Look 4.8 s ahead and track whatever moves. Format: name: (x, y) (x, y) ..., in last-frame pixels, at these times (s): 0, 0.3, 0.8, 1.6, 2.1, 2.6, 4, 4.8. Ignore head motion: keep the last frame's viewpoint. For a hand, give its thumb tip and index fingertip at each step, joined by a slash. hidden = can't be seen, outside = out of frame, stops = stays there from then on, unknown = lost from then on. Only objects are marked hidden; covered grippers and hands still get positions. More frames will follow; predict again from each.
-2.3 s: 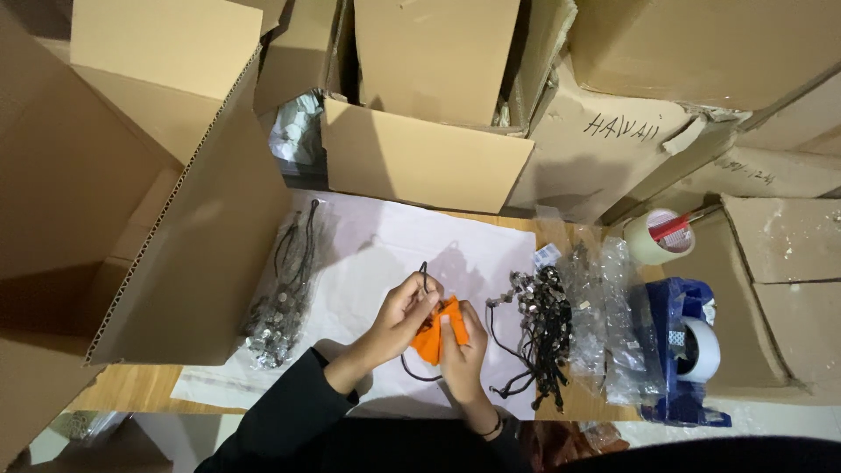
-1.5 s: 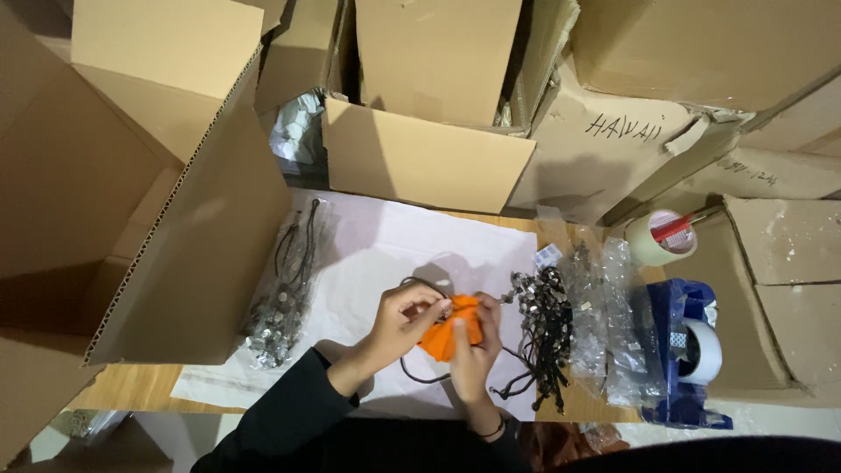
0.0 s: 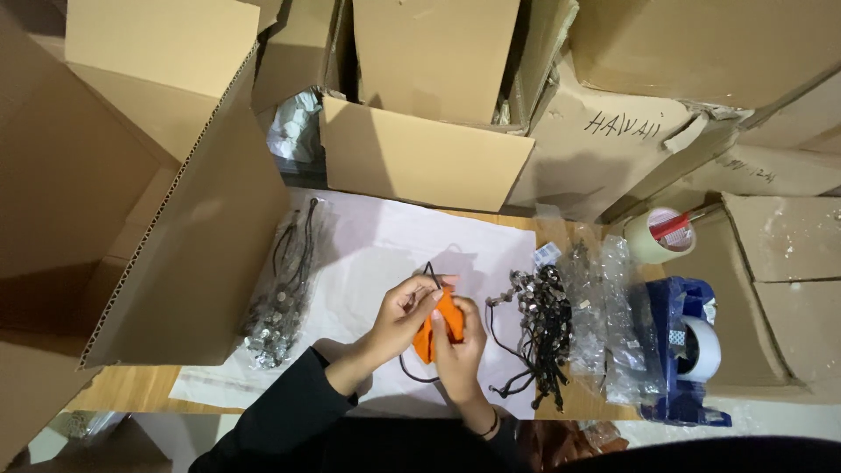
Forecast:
black cord necklace with silver beads: (442, 292) (446, 295) (443, 295) (440, 295) (424, 295) (426, 292) (439, 295) (437, 294)
left hand: (439, 295)/(442, 297) (442, 295)/(443, 302) (439, 292)/(439, 299) (434, 290)/(433, 299) (415, 275)/(418, 279) (420, 276)/(423, 281) (441, 295)/(436, 291) (434, 290)/(426, 288)
right hand: (438, 312)/(446, 302) (452, 310)/(451, 330) (452, 307)/(438, 311) (449, 307)/(449, 330) (437, 313)/(424, 301) (443, 309)/(436, 305) (462, 306)/(452, 325) (446, 314)/(441, 316)

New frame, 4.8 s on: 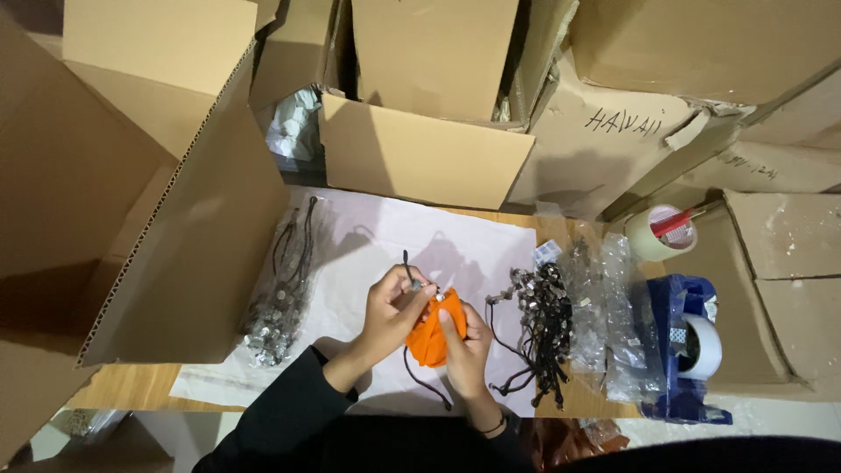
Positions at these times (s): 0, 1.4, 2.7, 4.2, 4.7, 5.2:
left hand: (432, 288)/(425, 286) (422, 283)/(413, 278) (417, 280)/(414, 280) (418, 283)/(412, 280) (410, 282)/(404, 280) (407, 279)/(397, 272)
right hand: (444, 312)/(439, 314) (457, 309)/(452, 300) (453, 306)/(439, 315) (452, 309)/(427, 305) (461, 298)/(462, 301) (431, 312)/(421, 312)

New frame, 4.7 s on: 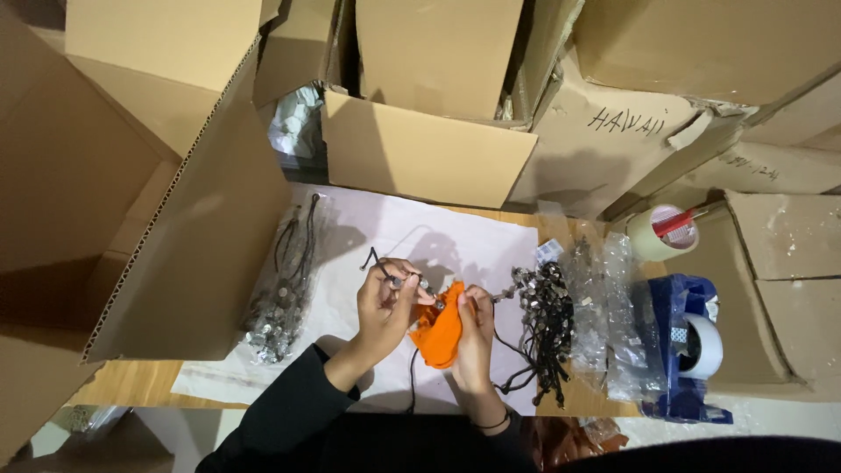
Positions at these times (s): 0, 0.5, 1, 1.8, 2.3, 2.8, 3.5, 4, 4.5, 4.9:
left hand: (413, 281)/(407, 279) (410, 277)/(401, 271) (446, 302)/(448, 295) (446, 299)/(447, 302) (436, 286)/(434, 290) (442, 291)/(445, 291) (441, 288)/(442, 293) (444, 290)/(444, 298) (440, 283)/(441, 284) (437, 284)/(439, 286)
right hand: (463, 297)/(464, 300) (433, 311)/(423, 311) (450, 306)/(448, 298) (461, 304)/(458, 296) (482, 300)/(473, 293) (449, 306)/(459, 294) (446, 307)/(440, 312) (451, 304)/(439, 312) (472, 305)/(477, 296) (483, 303)/(491, 304)

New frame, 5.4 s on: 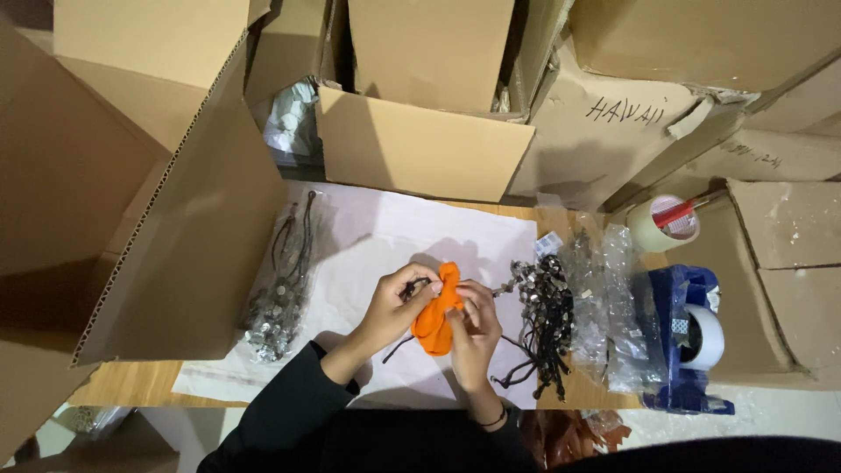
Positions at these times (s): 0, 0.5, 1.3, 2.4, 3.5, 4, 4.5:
orange cloth: (438, 313) (430, 326) (432, 332) (430, 333) (431, 339) stops
left hand: (440, 285)/(441, 281) (437, 287)/(439, 284) (436, 285)/(436, 284) (430, 276)/(430, 277) (424, 276)/(424, 277) stops
right hand: (446, 306)/(456, 289) (440, 308)/(440, 295) (442, 309)/(448, 292) (447, 303)/(437, 289) (443, 296)/(432, 290) (434, 312)/(430, 303) (431, 306)/(423, 313)

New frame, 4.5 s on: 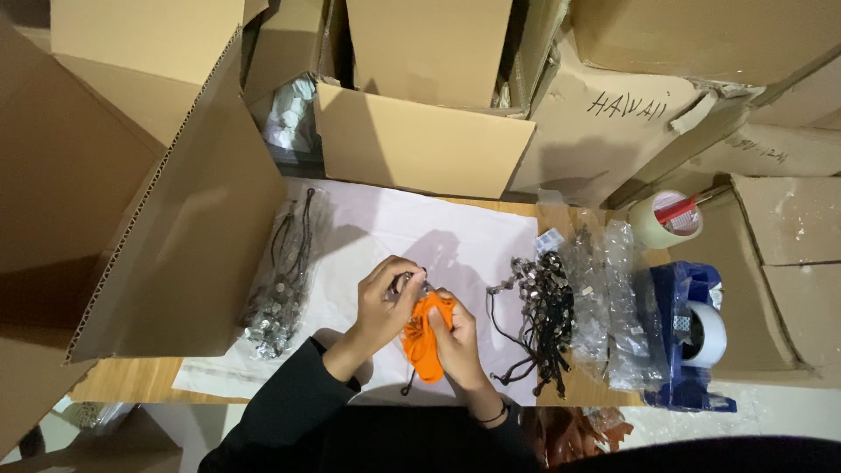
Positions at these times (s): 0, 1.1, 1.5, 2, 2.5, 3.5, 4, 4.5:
orange cloth: (426, 338) (427, 344) (435, 334) (444, 326) (440, 327) (431, 333) (441, 332) (432, 337)
black cord necklace with silver beads: (423, 286) (419, 291) (432, 292) (451, 288) (433, 295) (433, 287) (449, 294) (433, 287)
left hand: (421, 271)/(420, 272) (415, 267)/(415, 268) (443, 293)/(453, 288) (442, 291)/(451, 288) (443, 294)/(448, 294) (431, 282)/(436, 281) (446, 296)/(449, 295) (429, 282)/(434, 277)
right hand: (431, 304)/(422, 311) (431, 311)/(429, 314) (446, 296)/(442, 304) (470, 292)/(473, 284) (451, 298)/(451, 287) (442, 300)/(435, 295) (455, 293)/(451, 299) (447, 298)/(441, 301)

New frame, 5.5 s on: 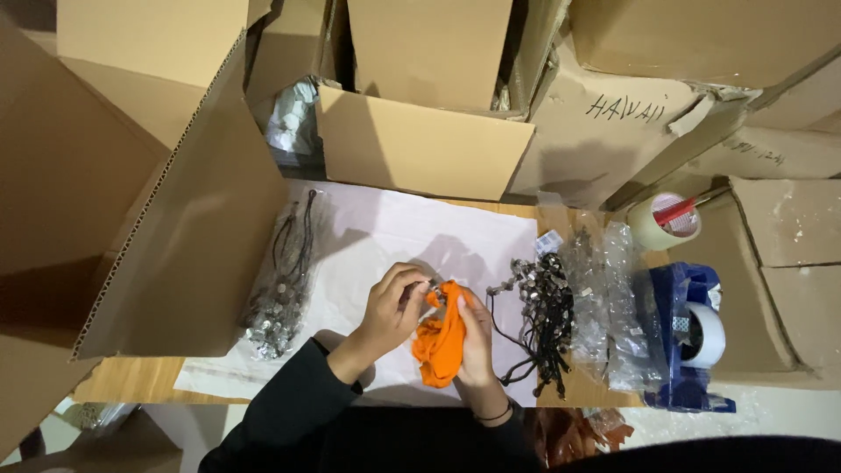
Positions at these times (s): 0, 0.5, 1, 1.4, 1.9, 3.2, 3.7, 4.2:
orange cloth: (440, 336) (436, 343) (430, 344) (427, 341) (426, 340) (441, 316) (432, 310) (433, 312)
black cord necklace with silver beads: (432, 286) (432, 287) (418, 284) (379, 262) (347, 243) (398, 260) (420, 281) (425, 287)
left hand: (422, 283)/(427, 281) (423, 282)/(427, 281) (402, 270)/(406, 270) (365, 256)/(365, 252) (330, 237)/(333, 237) (397, 259)/(409, 252) (426, 282)/(429, 282) (428, 287)/(433, 288)
right hand: (459, 292)/(448, 291) (444, 302)/(441, 315) (441, 307)/(440, 321) (441, 312)/(431, 314) (438, 312)/(428, 312) (463, 305)/(473, 295) (445, 308)/(447, 282) (438, 305)/(448, 295)

